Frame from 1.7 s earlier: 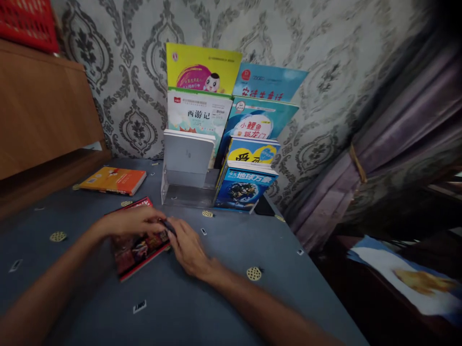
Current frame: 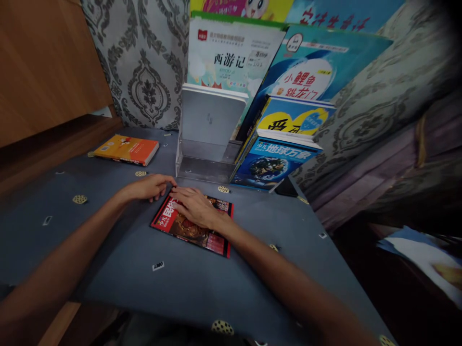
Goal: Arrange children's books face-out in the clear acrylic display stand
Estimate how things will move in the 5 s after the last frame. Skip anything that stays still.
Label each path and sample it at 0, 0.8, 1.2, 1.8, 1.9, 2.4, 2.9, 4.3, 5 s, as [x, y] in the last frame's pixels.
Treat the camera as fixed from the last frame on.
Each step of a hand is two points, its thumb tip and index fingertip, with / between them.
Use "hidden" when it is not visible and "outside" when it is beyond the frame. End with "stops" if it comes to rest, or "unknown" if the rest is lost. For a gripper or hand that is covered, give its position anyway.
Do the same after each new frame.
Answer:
red children's book with black back cover: [193, 220] [191, 218] [194, 217] [191, 216] [192, 212] [209, 199] [200, 207] [201, 218] [200, 218]
left hand: [170, 188]/[175, 189] [174, 189]/[175, 189] [204, 222]/[208, 215] [212, 254]/[218, 231] [213, 248]/[214, 232] [199, 192]/[190, 205] [180, 168]/[181, 166] [180, 192]/[187, 185] [187, 195]/[192, 193]
right hand: [172, 206]/[166, 198] [210, 207]/[200, 198] [219, 212]/[209, 201] [219, 212]/[210, 202] [220, 211]/[210, 203] [232, 209]/[227, 198] [221, 217]/[213, 211] [180, 208]/[179, 195] [218, 198]/[209, 191]

